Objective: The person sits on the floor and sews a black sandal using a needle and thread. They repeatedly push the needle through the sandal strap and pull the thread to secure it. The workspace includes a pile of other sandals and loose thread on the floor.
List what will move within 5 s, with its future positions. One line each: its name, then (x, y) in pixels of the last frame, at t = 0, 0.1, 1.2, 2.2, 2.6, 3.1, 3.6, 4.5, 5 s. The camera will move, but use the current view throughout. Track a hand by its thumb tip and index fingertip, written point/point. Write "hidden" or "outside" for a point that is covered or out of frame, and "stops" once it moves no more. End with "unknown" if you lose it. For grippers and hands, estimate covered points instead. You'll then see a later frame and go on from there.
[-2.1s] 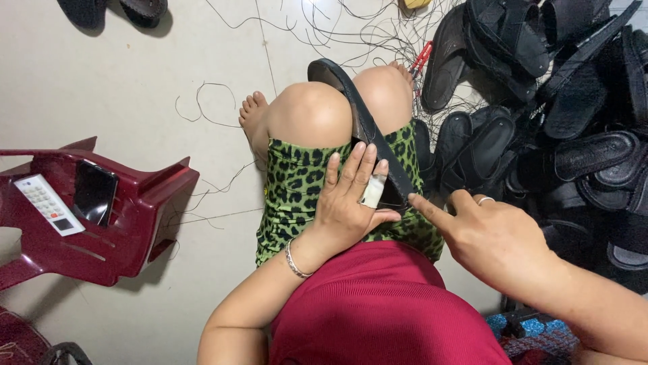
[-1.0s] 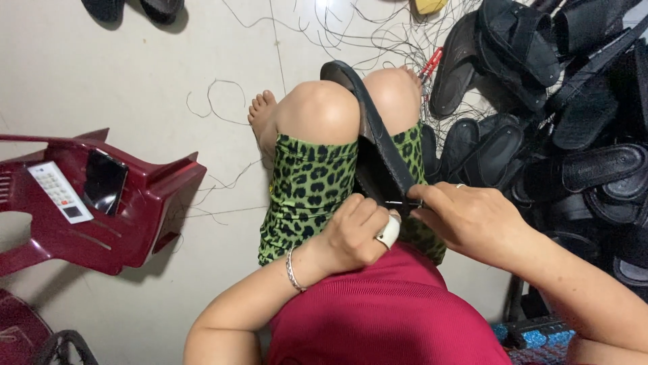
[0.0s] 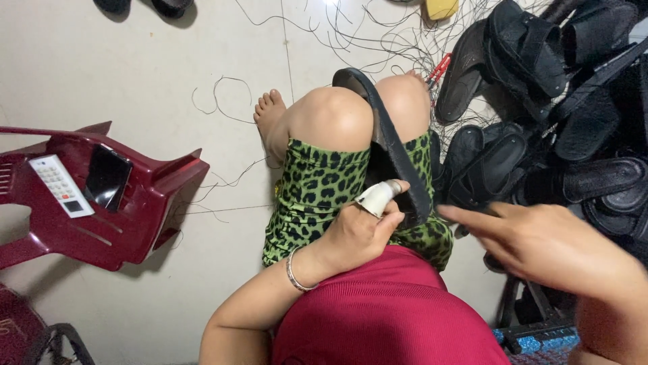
wooden-handled sewing awl: (476, 219) (504, 216) hidden (443, 201) (496, 189) (446, 218) (452, 211) stops
black sewing thread: (423, 210) (440, 209) (458, 193) (363, 203) (370, 206) (378, 211) (402, 211) (371, 204) (371, 204)
left hand: (401, 215)/(401, 187) (400, 214)/(402, 185) (366, 219)/(369, 217) (245, 128)/(278, 133) (377, 235)/(380, 210) (352, 199)/(316, 153) (415, 223)/(397, 166) (257, 145)/(253, 153) (261, 141)/(266, 144)
right hand: (488, 240)/(449, 202) (507, 242)/(472, 204) (533, 156)/(528, 163) (450, 174)/(442, 208) (463, 203)/(464, 162) (444, 234)/(420, 208) (458, 225)/(426, 201) (420, 181)/(410, 180) (415, 163)/(413, 170)

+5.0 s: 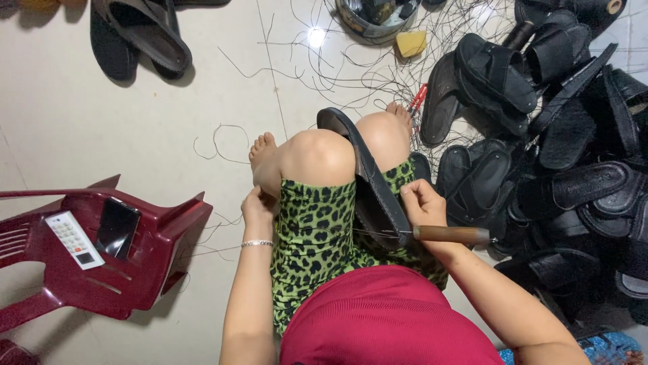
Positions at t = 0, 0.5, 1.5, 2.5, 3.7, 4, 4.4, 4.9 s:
wooden-handled sewing awl: (443, 234) (443, 234) (443, 234) (433, 244) (456, 236) (450, 257) (403, 258) (417, 252)
black sewing thread: (367, 232) (367, 232) (367, 232) (393, 257) (396, 231) (389, 236) (379, 250) (372, 229)
left hand: (262, 181)/(266, 183) (259, 180)/(257, 187) (261, 185)/(265, 185) (393, 280)/(391, 266) (362, 221)/(369, 211) (365, 229)/(371, 224) (374, 263)/(384, 243) (302, 227)/(302, 215)
right hand: (404, 189)/(403, 196) (404, 187)/(404, 196) (403, 188)/(404, 198) (407, 242)/(411, 238) (447, 224)/(442, 236) (427, 249)/(427, 269) (391, 267)/(382, 255) (549, 169)/(556, 154)

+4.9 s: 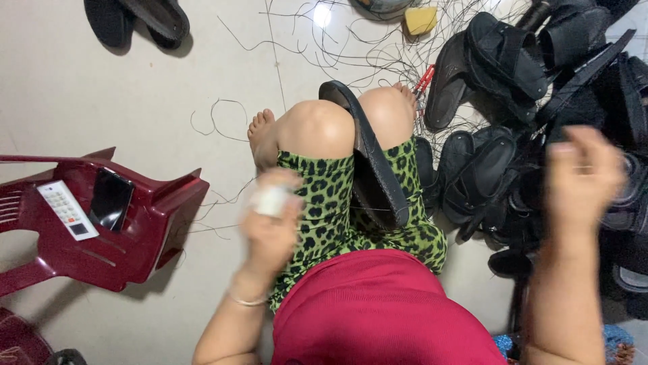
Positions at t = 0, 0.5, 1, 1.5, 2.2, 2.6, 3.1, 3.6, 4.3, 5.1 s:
black sandal: (370, 154) (370, 154) (370, 154) (370, 154) (365, 140) (366, 141) (365, 147) stops
wooden-handled sewing awl: (415, 231) (431, 225) (415, 208) (428, 208) (435, 205) (417, 205) (416, 208) (418, 206) (416, 201) (421, 204)
black sewing thread: (370, 209) (403, 220) (384, 216) (367, 213) (388, 212) (385, 217) (375, 213) (381, 221) (382, 209) (387, 209)
left hand: (297, 198)/(297, 186) (374, 218)/(355, 211) (386, 217)/(383, 201) (265, 185)/(246, 171) (401, 223)/(378, 170) (388, 224)/(375, 190) (365, 209)/(368, 199) (369, 226)/(350, 247) (385, 224)/(383, 202) (387, 224)/(389, 195)
right hand: (558, 151)/(566, 134) (424, 219)/(409, 232) (410, 206)/(397, 218) (430, 222)/(403, 198) (445, 217)/(409, 198) (406, 206)/(409, 198) (407, 209)/(402, 199) (413, 211)/(401, 205) (422, 209)/(400, 203) (428, 210)/(404, 205)

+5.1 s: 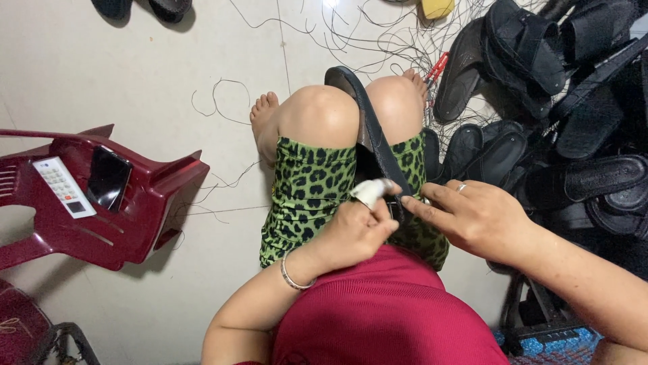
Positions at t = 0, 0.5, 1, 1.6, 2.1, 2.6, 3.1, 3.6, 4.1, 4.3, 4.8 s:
black sandal: (372, 140) (372, 142) (374, 146) (373, 154) (356, 158) (355, 153) (355, 154) (359, 155) (347, 154) (346, 153) (351, 149)
wooden-handled sewing awl: (427, 202) (488, 195) (434, 207) (427, 216) (420, 223) (388, 218) (379, 223) (376, 223) (373, 217) (372, 216) (380, 216)
black sewing thread: (392, 205) (424, 194) (414, 204) (355, 214) (357, 150) (357, 150) (357, 150) (357, 150) (329, 212) (327, 227) (343, 214)
left hand: (391, 220)/(395, 191) (386, 204)/(377, 192) (417, 226)/(403, 186) (262, 191)/(266, 186) (375, 227)/(339, 234) (356, 230)/(328, 236) (362, 236)/(334, 239) (371, 246)/(338, 241) (314, 218)/(320, 220) (311, 267)/(314, 247) (343, 227)/(349, 210)
right hand: (435, 209)/(410, 202) (492, 215)/(456, 177) (450, 189)/(422, 199) unknown

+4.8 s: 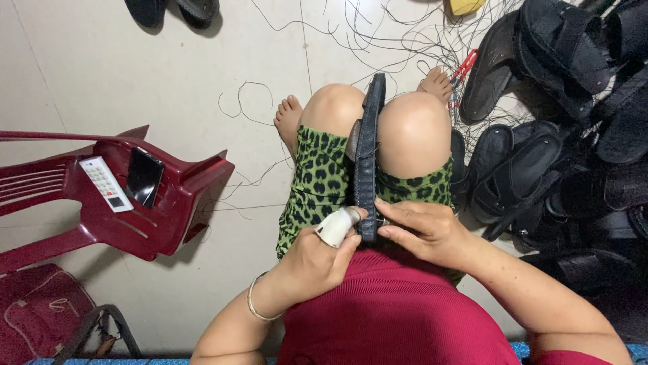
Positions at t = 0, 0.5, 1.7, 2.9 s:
black sandal: (366, 157) (370, 155) (375, 163) (376, 99)
wooden-handled sewing awl: (395, 223) (406, 220) (459, 226) hidden
black sewing thread: (356, 221) hidden (401, 188) hidden
left hand: (356, 233)/(363, 216) (392, 240)/(366, 189) (396, 252)/(347, 166) (385, 198)/(380, 201)
right hand: (383, 229)/(374, 205) (407, 235)/(383, 209) (458, 220)/(460, 189) (454, 116)/(452, 121)

